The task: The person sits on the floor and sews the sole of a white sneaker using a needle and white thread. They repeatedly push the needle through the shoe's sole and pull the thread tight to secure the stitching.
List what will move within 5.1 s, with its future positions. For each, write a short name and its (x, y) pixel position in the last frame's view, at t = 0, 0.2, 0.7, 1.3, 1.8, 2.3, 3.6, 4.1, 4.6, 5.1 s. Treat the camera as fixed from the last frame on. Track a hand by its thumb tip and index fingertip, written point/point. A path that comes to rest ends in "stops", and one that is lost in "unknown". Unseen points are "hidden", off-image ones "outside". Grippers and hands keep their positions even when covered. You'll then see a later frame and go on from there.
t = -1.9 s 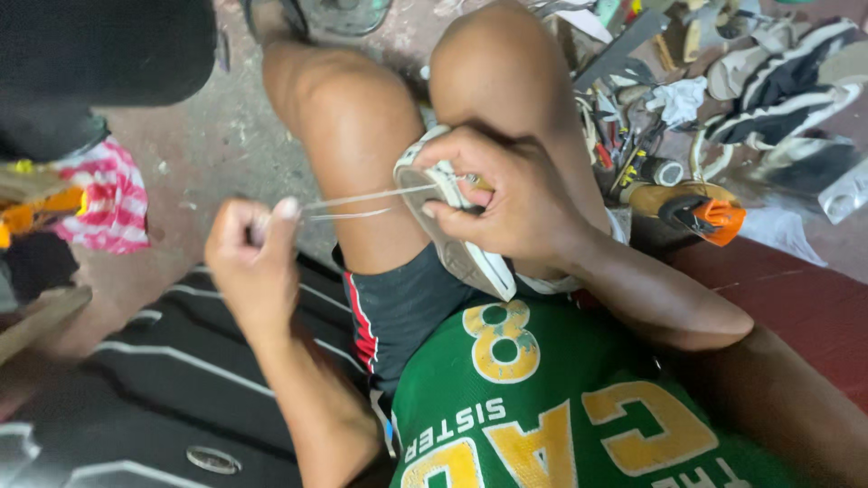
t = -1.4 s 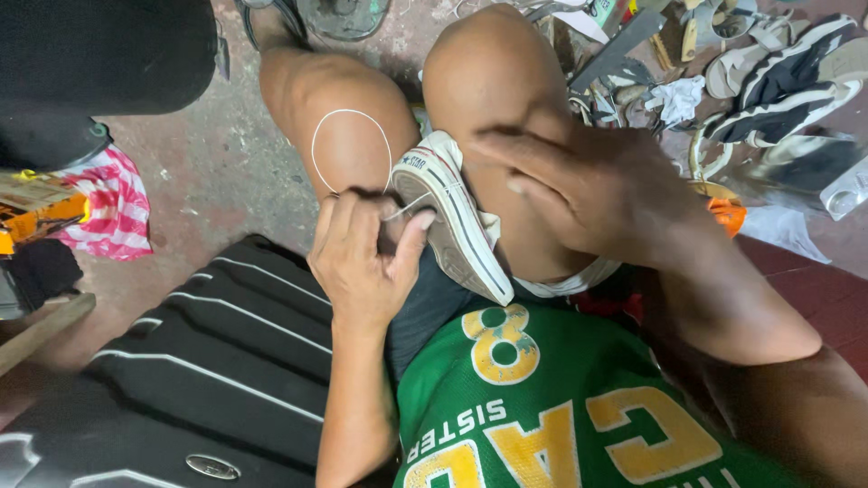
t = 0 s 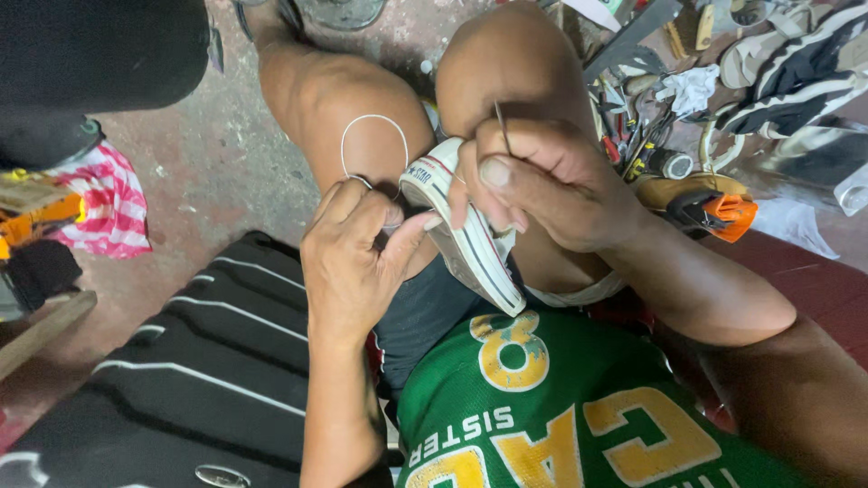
white canvas sneaker: (461, 228) (457, 219) (464, 208) (469, 197) (485, 185) (482, 175) (477, 194) (470, 198) (464, 188) (452, 175)
wooden-handled sewing awl: (503, 133) (501, 101) (576, 103) hidden hidden hidden (550, 196) (565, 172) (554, 173) (523, 192)
white thread: (374, 142) (372, 137) (361, 139) (554, 170) (590, 163) (590, 157) hidden (465, 193) (439, 218) (448, 206)
left hand: (436, 219)/(391, 219) (427, 213)/(387, 215) (470, 231)/(398, 149) (471, 233)/(436, 144) (472, 215)/(444, 141) (471, 211)/(440, 184) (476, 213)/(442, 192) (468, 224)/(432, 157) (381, 210)/(388, 211) (435, 211)/(433, 199)
right hand: (491, 160)/(506, 196) (484, 145)/(499, 174) (552, 131)/(544, 164) (795, 63)/(761, 88) (539, 222)/(511, 198) (540, 220)/(504, 191) (519, 201)/(512, 193) (538, 188)/(534, 181) (521, 191)/(523, 178) (490, 203)/(495, 192)

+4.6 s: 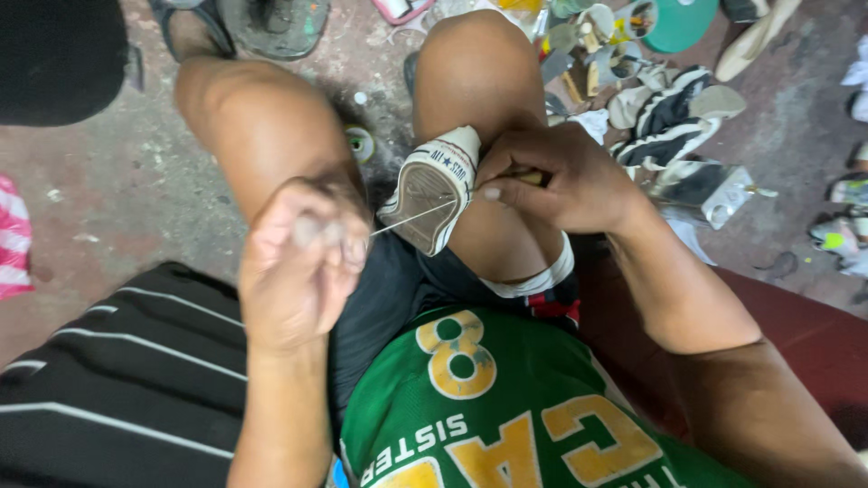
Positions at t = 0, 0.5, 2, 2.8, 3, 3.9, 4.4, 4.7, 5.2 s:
white canvas sneaker: (434, 190) (425, 174) (439, 172) (435, 173) (449, 188) (445, 190) (441, 181) (456, 176) (472, 166)
wooden-handled sewing awl: (518, 178) (491, 194) hidden (544, 224) (496, 241) (454, 246) (481, 196) (505, 188) (526, 172)
white thread: (411, 218) (418, 207) (474, 205) (484, 235) (457, 240) (514, 148) (488, 221) (510, 215) (527, 201)
left hand: (350, 209)/(358, 211) (404, 213)/(402, 200) (470, 242)/(424, 196) (451, 251)/(451, 180) (474, 256)/(449, 161) (479, 252)/(388, 147) (402, 223)/(388, 198) (445, 215)/(429, 199) (461, 197)/(447, 179)
right hand: (488, 194)/(489, 182) (459, 206)/(463, 194) (504, 214)/(555, 201) (526, 234)/(520, 229) (478, 250)/(477, 236) (496, 230)/(480, 193) (442, 220)/(444, 156) (461, 221)/(469, 147) (479, 212)/(484, 135)

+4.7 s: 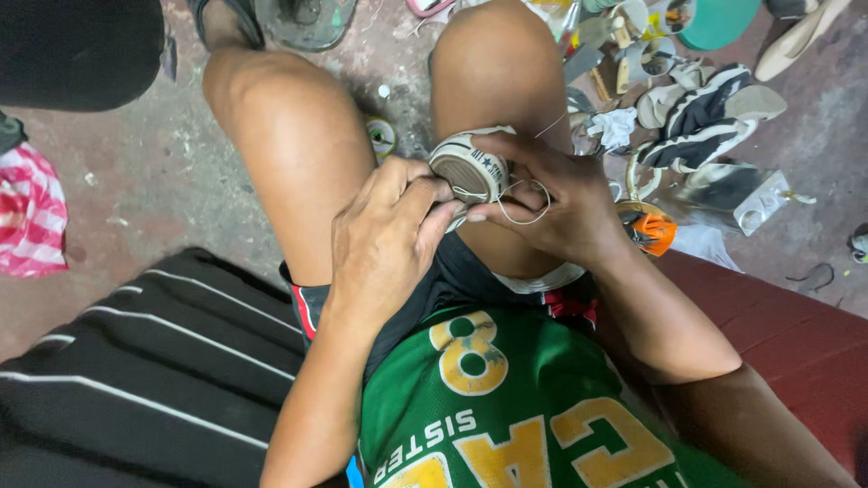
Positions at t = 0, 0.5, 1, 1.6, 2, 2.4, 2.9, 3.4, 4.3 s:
white canvas sneaker: (469, 169) (486, 160) (477, 158) (472, 158) (468, 164) (454, 161) (449, 155) (454, 172) (448, 178)
wooden-handled sewing awl: (518, 183) (541, 167) (550, 152) (533, 163) (528, 165) (511, 173) (488, 182) (498, 175) (515, 163)
white thread: (522, 210) (540, 197) (540, 166) (526, 182) (475, 185) (458, 193) (370, 174) (410, 211) (413, 199)
left hand: (456, 208)/(440, 191) (473, 190)/(459, 171) (472, 185)/(458, 172) (470, 187)/(457, 174) (438, 198)/(427, 204) (443, 214)/(402, 206) (302, 176)/(248, 152) (435, 205)/(402, 220) (430, 214)/(405, 188)
right hand: (473, 215)/(484, 140) (491, 207)/(499, 128) (492, 191)/(492, 114) (480, 197)/(475, 119) (476, 197)/(473, 126) (458, 195)/(454, 131) (450, 196)/(449, 126) (489, 259)/(496, 135) (475, 208)/(503, 126)

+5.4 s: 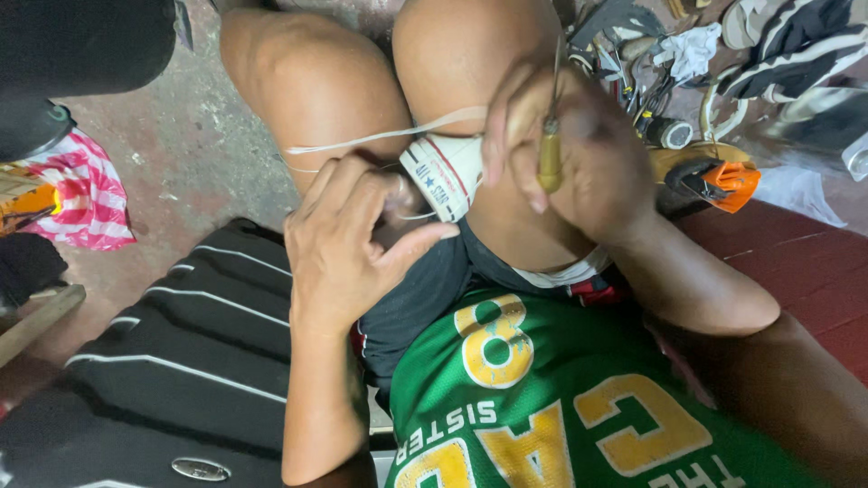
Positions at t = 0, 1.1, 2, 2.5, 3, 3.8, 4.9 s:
white canvas sneaker: (442, 174) (444, 159) (453, 168) (446, 174) (439, 183) (465, 173) (442, 163)
white thread: (393, 134) (419, 106) (425, 119) (410, 126) (417, 131) (421, 186) (456, 206)
left hand: (454, 228)/(391, 202) (456, 213)/(403, 189) (453, 207)/(414, 178) (449, 204)/(414, 172) (447, 194)/(416, 164) (409, 206)/(375, 162) (412, 194)/(419, 186)
right hand: (539, 125)/(516, 146) (509, 199)/(473, 178) (523, 220)/(486, 181) (503, 197)/(487, 188) (469, 181)/(477, 175) (529, 159)/(536, 148) (479, 193)/(490, 174)

